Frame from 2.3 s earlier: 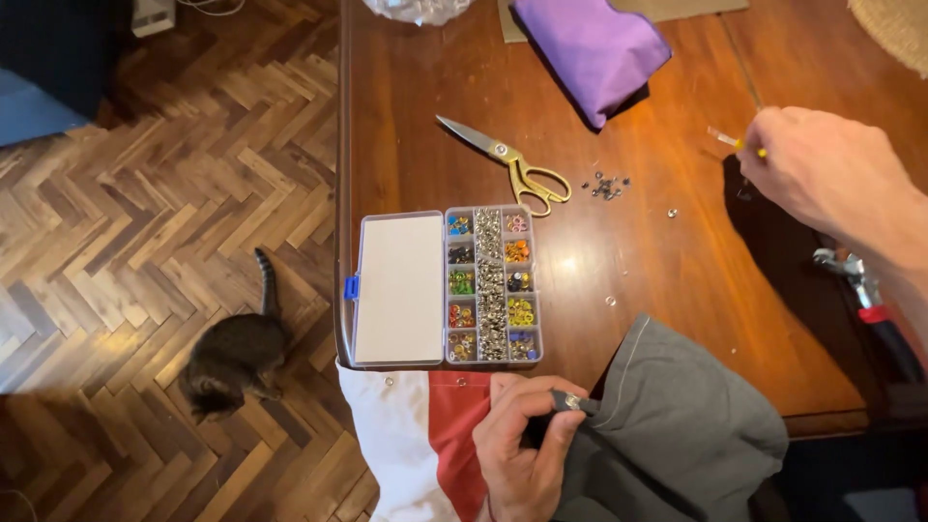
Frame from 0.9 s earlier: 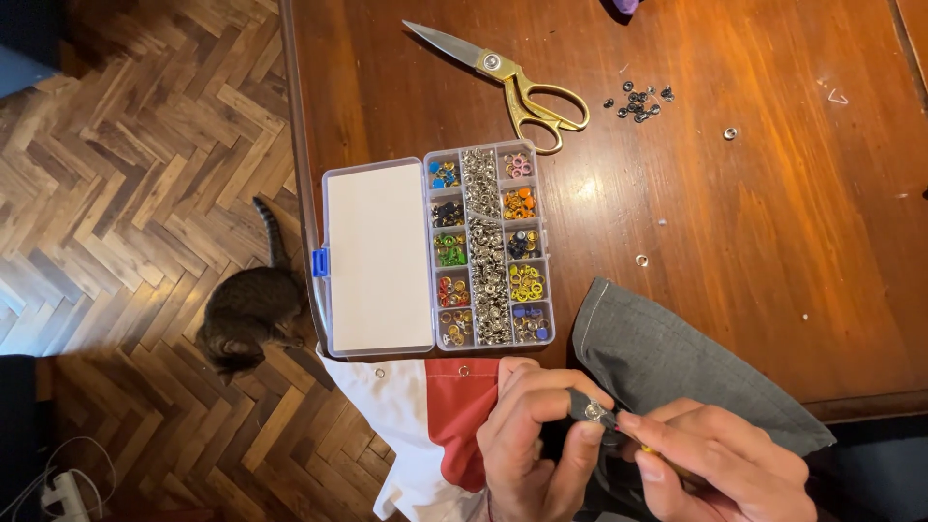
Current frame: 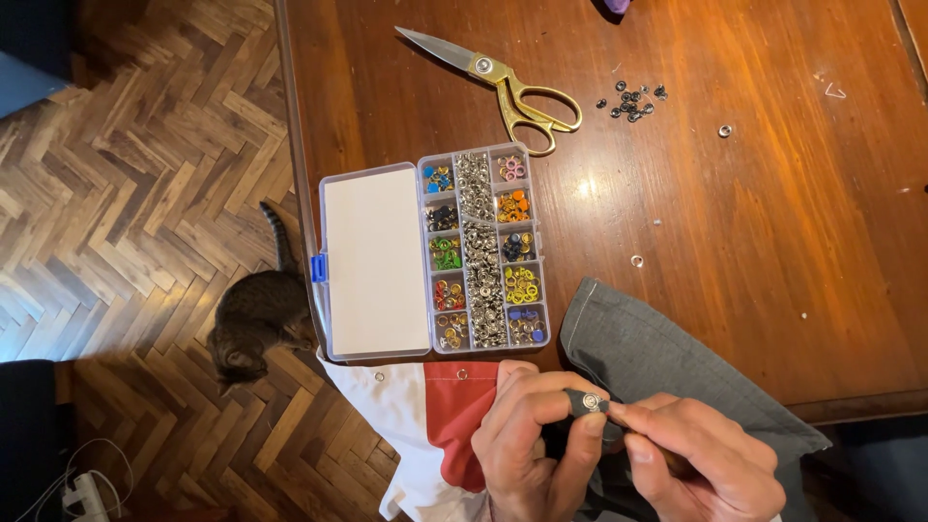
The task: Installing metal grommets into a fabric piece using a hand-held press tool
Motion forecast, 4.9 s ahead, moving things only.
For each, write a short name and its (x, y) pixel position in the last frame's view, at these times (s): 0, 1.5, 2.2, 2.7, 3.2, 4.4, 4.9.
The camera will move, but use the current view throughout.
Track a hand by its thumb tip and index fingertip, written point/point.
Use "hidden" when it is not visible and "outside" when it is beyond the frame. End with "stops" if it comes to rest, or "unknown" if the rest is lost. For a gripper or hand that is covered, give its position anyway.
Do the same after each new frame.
grey, red and white fabric piece: (609, 389) (618, 419) (626, 452) (647, 457) (621, 470) (600, 461) (635, 464)
yellow seam ripper: hidden (634, 397) (670, 381) (772, 240) (747, 367) (675, 457) (707, 424)
small silver snap fastener: (592, 402) (616, 386) (685, 278) (725, 215) (729, 198) stops
left hand: (594, 416)/(594, 407) (607, 390)/(603, 395) (603, 390)/(596, 386) (581, 413)/(591, 398) (593, 397)/(579, 364) (589, 396)/(586, 402) (610, 411)/(629, 400)
right hand: (631, 439)/(628, 409) (648, 407)/(628, 408) (610, 397)/(597, 370) (723, 244)/(727, 216) (640, 388)/(739, 390) (607, 404)/(605, 393) (653, 388)/(640, 390)

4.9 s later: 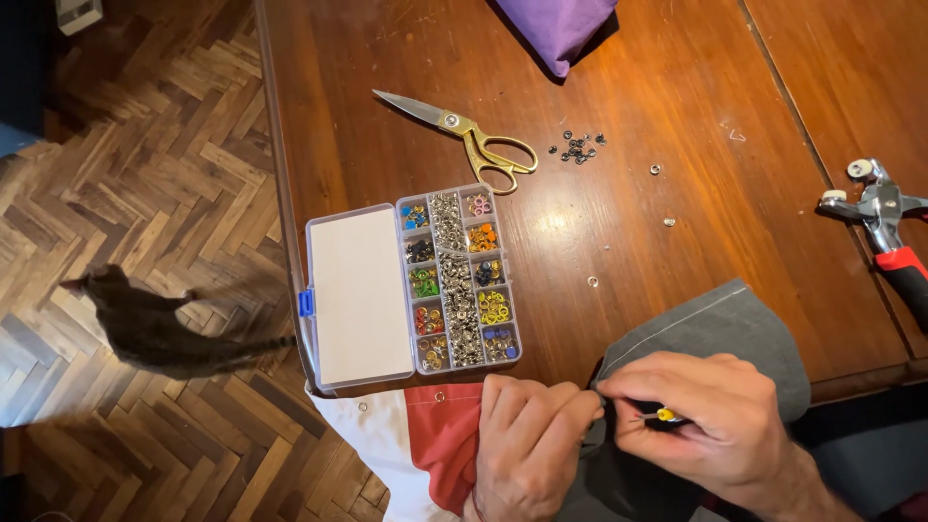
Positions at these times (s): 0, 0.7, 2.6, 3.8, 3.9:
grey, red and white fabric piece: (602, 457) (635, 425) (634, 403) (622, 402) (618, 404)
yellow seam ripper: (660, 415) (792, 98) (643, 66) (671, 122) (670, 138)
left hand: (575, 409)/(593, 399) (603, 409)/(583, 412) (589, 432)/(572, 426) (600, 405)/(578, 413) (598, 407)/(578, 413)
right hand: (614, 389)/(602, 391) (732, 131)/(731, 141) (607, 105)/(611, 109) (682, 146)/(658, 115) (667, 198)/(650, 179)

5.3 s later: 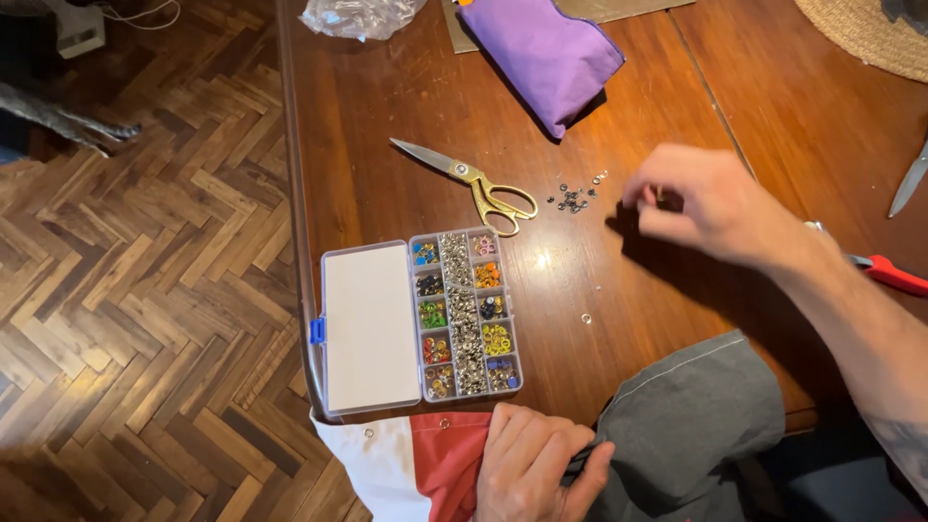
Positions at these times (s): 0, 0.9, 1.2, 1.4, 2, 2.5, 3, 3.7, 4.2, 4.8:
grey, red and white fabric piece: (624, 449) (634, 448) (482, 471) (491, 472) (480, 475) (619, 443) (576, 417) (543, 450) stops
red-handled press pliers: (877, 270) (877, 270) (877, 270) (877, 270) (877, 270) (877, 270) (816, 274) outside outside outside
left hand: (610, 442)/(590, 446) (609, 453)/(585, 454) (619, 452)/(596, 452) (621, 452)/(597, 451) (606, 442)/(589, 442) (624, 464)/(613, 452) outside/(660, 521) outside/(734, 420) outside outside
right hand: (621, 221)/(630, 213) (590, 179)/(568, 171) (498, 314)/(486, 300) (482, 333)/(481, 316) (485, 307)/(484, 309) (857, 282)/(859, 283) (840, 280)/(846, 265) (835, 461)/(856, 454) outside outside

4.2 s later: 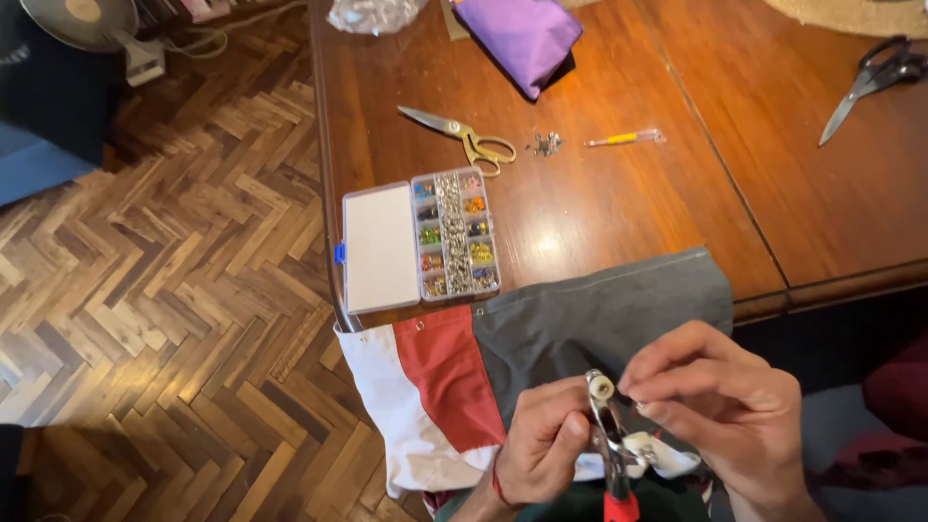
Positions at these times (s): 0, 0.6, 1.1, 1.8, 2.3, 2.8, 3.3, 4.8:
red-handled press pliers: (612, 442) (626, 448) (632, 457) (495, 372) (477, 334) (509, 335) (512, 348) (537, 333)
small silver prong ring: hidden hidden hidden hidden (556, 239) (552, 339) hidden hidden
left hand: (577, 422)/(600, 432) (598, 436)/(598, 426) (601, 457)/(574, 453) (479, 385)/(519, 392) (467, 358)/(499, 358) (506, 371)/(511, 349) (528, 370)/(526, 371) (540, 375)/(535, 352)
right hand: (645, 403)/(638, 394) (629, 414)/(617, 400) (612, 431)/(606, 432) (568, 247)/(560, 230) (578, 249)/(574, 244) (566, 365)/(572, 344) (573, 376)/(582, 348) (573, 346)/(573, 323)

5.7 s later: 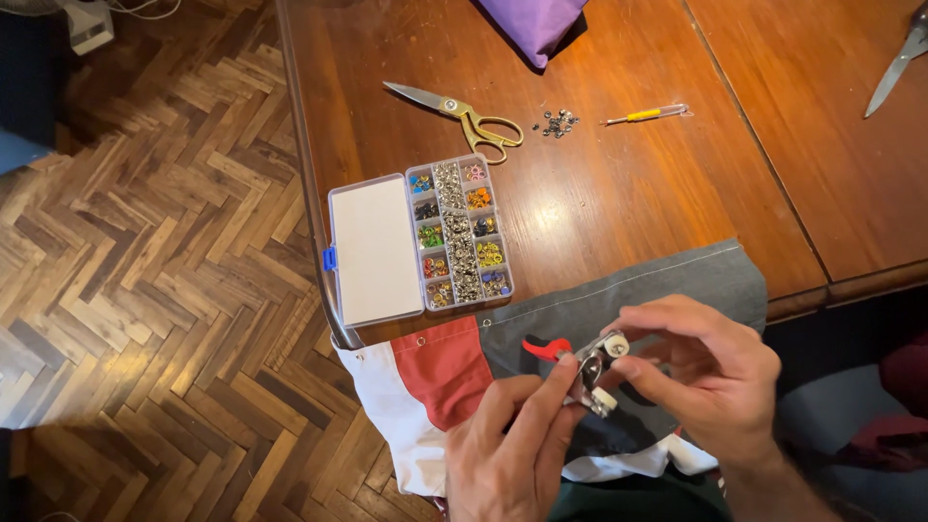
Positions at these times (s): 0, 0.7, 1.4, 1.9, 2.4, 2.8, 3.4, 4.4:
grey, red and white fabric piece: (522, 355) (522, 355) (522, 355) (522, 355) (522, 355) (562, 366) (554, 403) (582, 390)
red-handled press pliers: (584, 370) (584, 382) (667, 386) (636, 379) (667, 406) (717, 377) (832, 237) (739, 165)
clear compartment box of grommets: (416, 241) (416, 241) (416, 241) (416, 241) (416, 241) (416, 241) (411, 254) (414, 169)
left hand: (570, 400)/(568, 359) (579, 407)/(576, 361) (647, 436)/(652, 399) (630, 410)/(623, 405) (675, 403)/(632, 376) (544, 329)/(526, 297) (460, 330)/(435, 283) (538, 344)/(513, 342)
right hand: (617, 365)/(626, 321) (645, 372)/(639, 309) (676, 459)/(622, 431) (633, 485)/(623, 372) (656, 412)/(628, 386) (703, 386)/(661, 354) (839, 310)/(773, 217) (766, 202)/(695, 157)

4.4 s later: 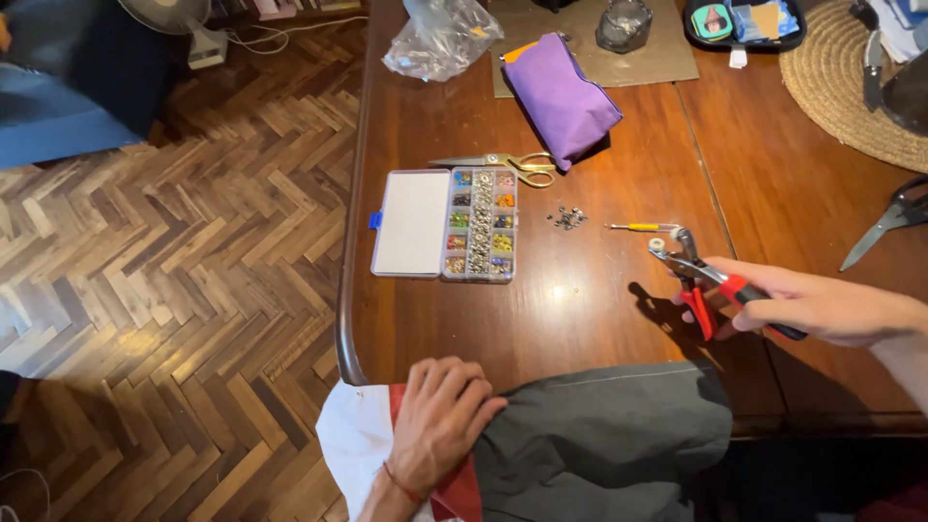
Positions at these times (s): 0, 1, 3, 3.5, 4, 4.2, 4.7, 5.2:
grey, red and white fabric piece: (536, 449) outside hidden outside outside outside (387, 262) (400, 244)
red-handled press pliers: (706, 283) (531, 256) (620, 285) stops
clear compartment box of grommets: (445, 223) (445, 223) (449, 180) (469, 121) (465, 105) stops
gold-handled scissors: (500, 161) (500, 161) (500, 161) (546, 97) (543, 74) stops
left hand: (507, 398)/(486, 391) outside unknown
right hand: (732, 320)/(680, 268) (484, 303)/(518, 246) (431, 189)/(476, 230) (468, 134)/(511, 174) unknown

